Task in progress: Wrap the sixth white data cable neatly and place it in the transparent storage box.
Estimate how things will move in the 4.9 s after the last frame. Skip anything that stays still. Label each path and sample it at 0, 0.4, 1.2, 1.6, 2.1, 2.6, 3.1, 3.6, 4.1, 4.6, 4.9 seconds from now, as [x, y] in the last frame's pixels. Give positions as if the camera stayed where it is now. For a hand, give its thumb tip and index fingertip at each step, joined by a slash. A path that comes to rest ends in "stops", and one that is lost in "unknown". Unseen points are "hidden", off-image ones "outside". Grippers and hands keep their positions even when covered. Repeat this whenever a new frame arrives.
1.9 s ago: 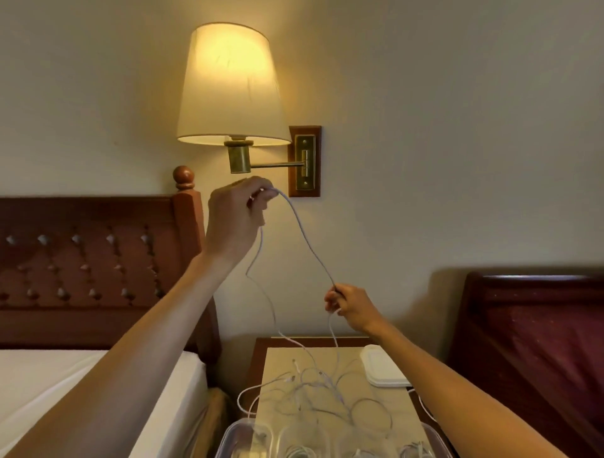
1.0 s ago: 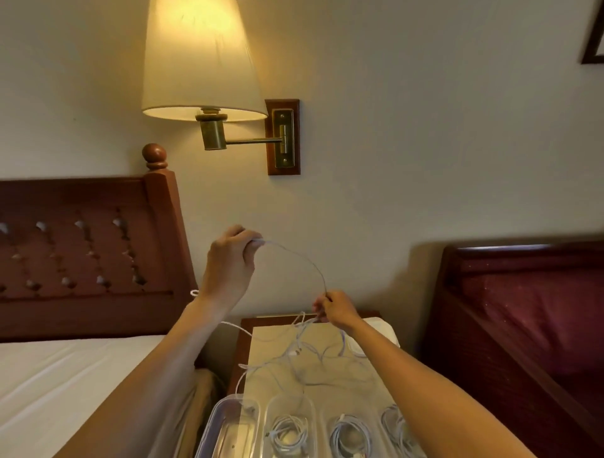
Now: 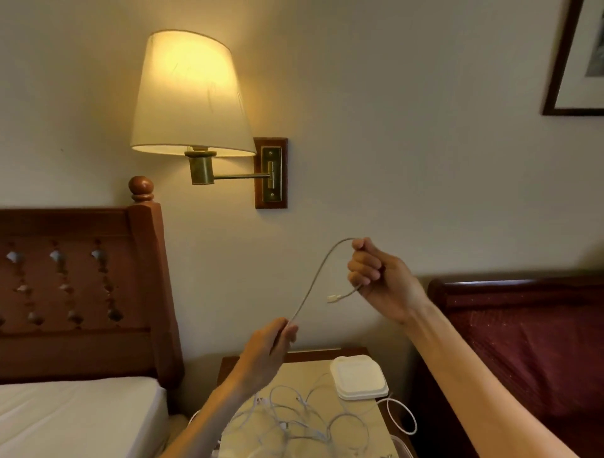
white data cable: [311, 286] [347, 303] [336, 234] [339, 224] [338, 229] [332, 227] [325, 234] [327, 205] [359, 218] [335, 230] [336, 194]
left hand: [295, 325]/[295, 342] [328, 308]/[325, 316] [315, 253]/[317, 272] [270, 260]/[276, 273] [296, 250]/[291, 263] [343, 199]/[336, 203] [334, 182]/[338, 201] [302, 235]/[308, 255] [348, 245]/[332, 262] [329, 197]/[312, 205] [307, 204]/[306, 224]
right hand: [361, 242]/[358, 248] [349, 252]/[333, 264] [365, 220]/[372, 225] [387, 212]/[396, 214] [376, 189]/[372, 197] [348, 192]/[344, 220] [344, 187]/[341, 205] [364, 168]/[365, 176] [352, 183]/[342, 205] [341, 188]/[328, 219] [368, 157]/[367, 170]

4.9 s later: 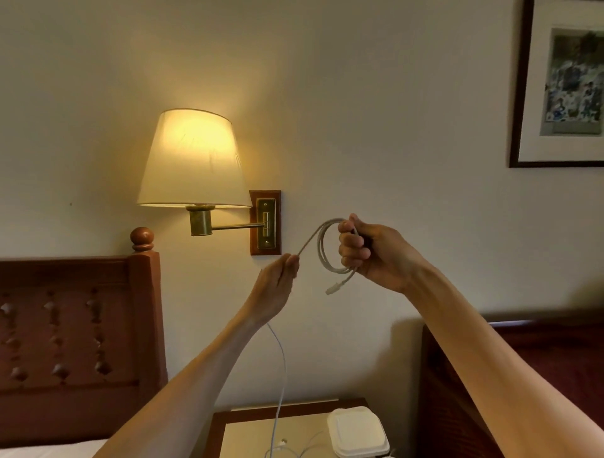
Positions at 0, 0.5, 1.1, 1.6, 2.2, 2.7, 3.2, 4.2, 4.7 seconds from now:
white data cable: [323, 249] [344, 275] [320, 300] [316, 298] [323, 298] [305, 315] [304, 321] [294, 309] [299, 302]
left hand: [297, 258]/[297, 276] [325, 329]/[316, 348] [305, 278]/[303, 285] [273, 307]/[275, 319] [310, 329]/[295, 353] [296, 280]/[304, 279] [292, 291]/[304, 312] [294, 306]/[306, 312] [296, 371]/[297, 405]
right hand: [349, 217]/[348, 231] [335, 241]/[327, 261] [315, 269]/[313, 295] [328, 269]/[331, 278] [309, 266]/[306, 288] [312, 273]/[309, 300] [319, 284]/[320, 300] [316, 279]/[312, 297] [318, 270]/[311, 285]

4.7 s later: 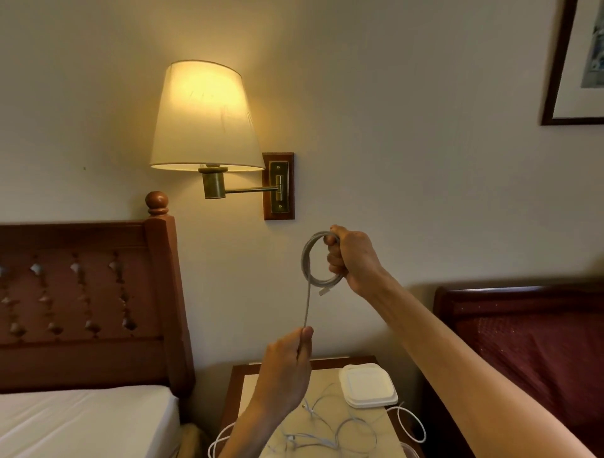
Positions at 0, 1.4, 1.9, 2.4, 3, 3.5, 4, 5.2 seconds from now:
white data cable: [317, 260] [303, 285] [300, 278] [302, 281] [294, 288] [307, 298] [304, 304] outside
left hand: [315, 325]/[316, 355] [285, 258]/[292, 283] [277, 255]/[280, 278] [276, 255]/[280, 276] [263, 270]/[269, 289] [279, 272]/[281, 298] [281, 281]/[285, 303] outside
right hand: [336, 230]/[329, 244] [329, 260]/[324, 266] [313, 275]/[316, 274] [321, 303]/[320, 270] [319, 318]/[311, 311] [329, 298]/[314, 298] [323, 297]/[305, 293] outside

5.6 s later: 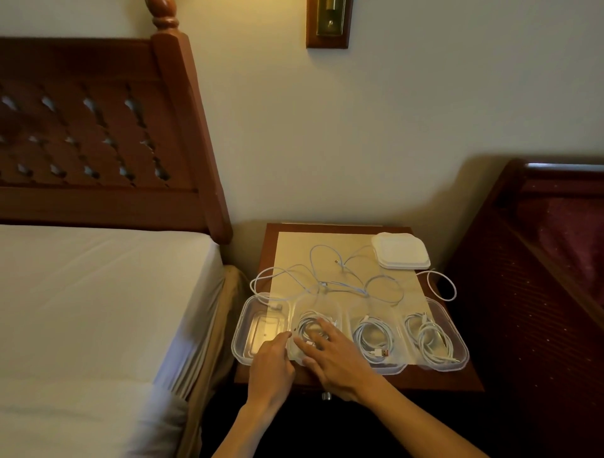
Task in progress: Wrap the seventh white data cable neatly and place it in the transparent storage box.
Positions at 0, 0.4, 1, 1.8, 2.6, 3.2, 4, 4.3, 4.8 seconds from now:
white data cable: [311, 328] [322, 319] stops
white data cable: [351, 288] [351, 288] [352, 194] [362, 148] [394, 135] [397, 42] [314, 106] [340, 110] [391, 157]
left hand: [285, 349]/[293, 328] [297, 318]/[301, 310] [326, 243]/[315, 214] [345, 152]/[344, 155] [316, 188]/[318, 187] [370, 115]/[359, 59] [312, 82]/[306, 98] [327, 158]/[313, 129] [392, 179]/[386, 204]
right hand: [306, 351]/[302, 346] [343, 301]/[343, 276] [366, 196]/[359, 197] [382, 145]/[371, 147] [433, 118]/[416, 129] [424, 40]/[408, 50] [439, 138]/[424, 141] [453, 105]/[459, 113] [393, 142]/[376, 137]

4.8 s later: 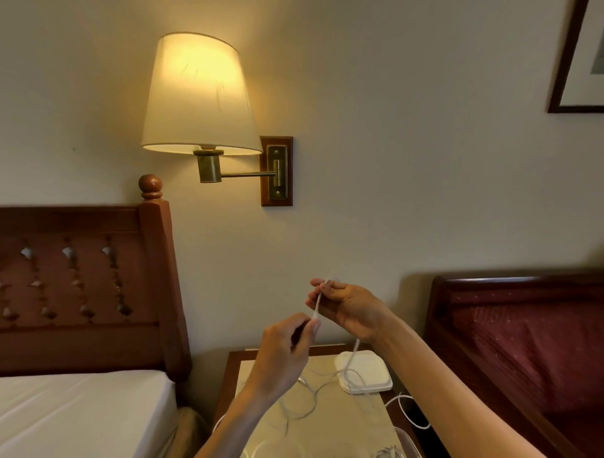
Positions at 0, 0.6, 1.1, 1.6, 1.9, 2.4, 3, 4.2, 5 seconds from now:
white data cable: [318, 302] [280, 263] [278, 275] [285, 249] [275, 244] [279, 230] [285, 259] [285, 308] [277, 288]
left hand: [319, 322]/[317, 342] [237, 262]/[247, 269] [271, 288]/[279, 266] [208, 268]/[217, 262] [265, 266]/[261, 229] [207, 211]/[216, 210] [271, 258]/[279, 257] [280, 288]/[279, 258] [244, 334]/[249, 346]
right hand: [320, 288]/[307, 285] [308, 294]/[315, 318] [280, 270]/[285, 282] [329, 272]/[322, 286] [291, 246]/[290, 256] [332, 282]/[323, 293] [298, 269]/[294, 272] [314, 274]/[317, 299] [350, 233]/[348, 243]

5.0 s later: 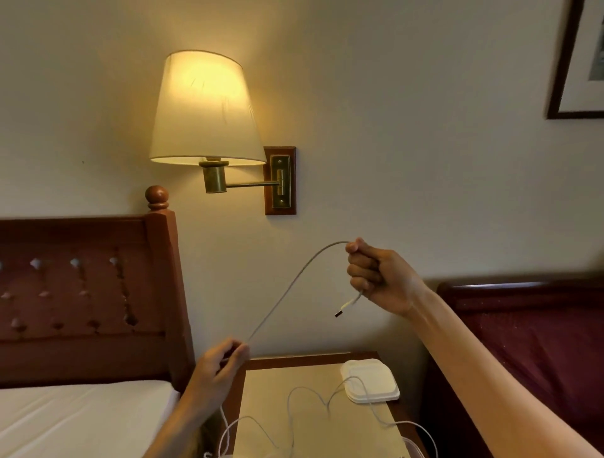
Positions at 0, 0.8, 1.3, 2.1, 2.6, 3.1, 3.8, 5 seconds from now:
white data cable: [283, 297] [278, 264] [293, 240] [305, 282] [301, 268] [334, 188] [316, 245] [340, 279]
left hand: [250, 343]/[256, 355] [270, 224]/[262, 246] [257, 276]/[267, 297] [301, 261]/[282, 267] [298, 230]/[286, 258] [279, 276]/[281, 295] [318, 206]/[302, 217] [340, 263]/[321, 274]
right hand: [354, 241]/[353, 251] [288, 242]/[271, 262] [322, 211]/[320, 213] [299, 259]/[288, 287] [316, 233]/[315, 247] [359, 149]/[353, 160] [324, 207]/[310, 236] [318, 239]/[309, 268]

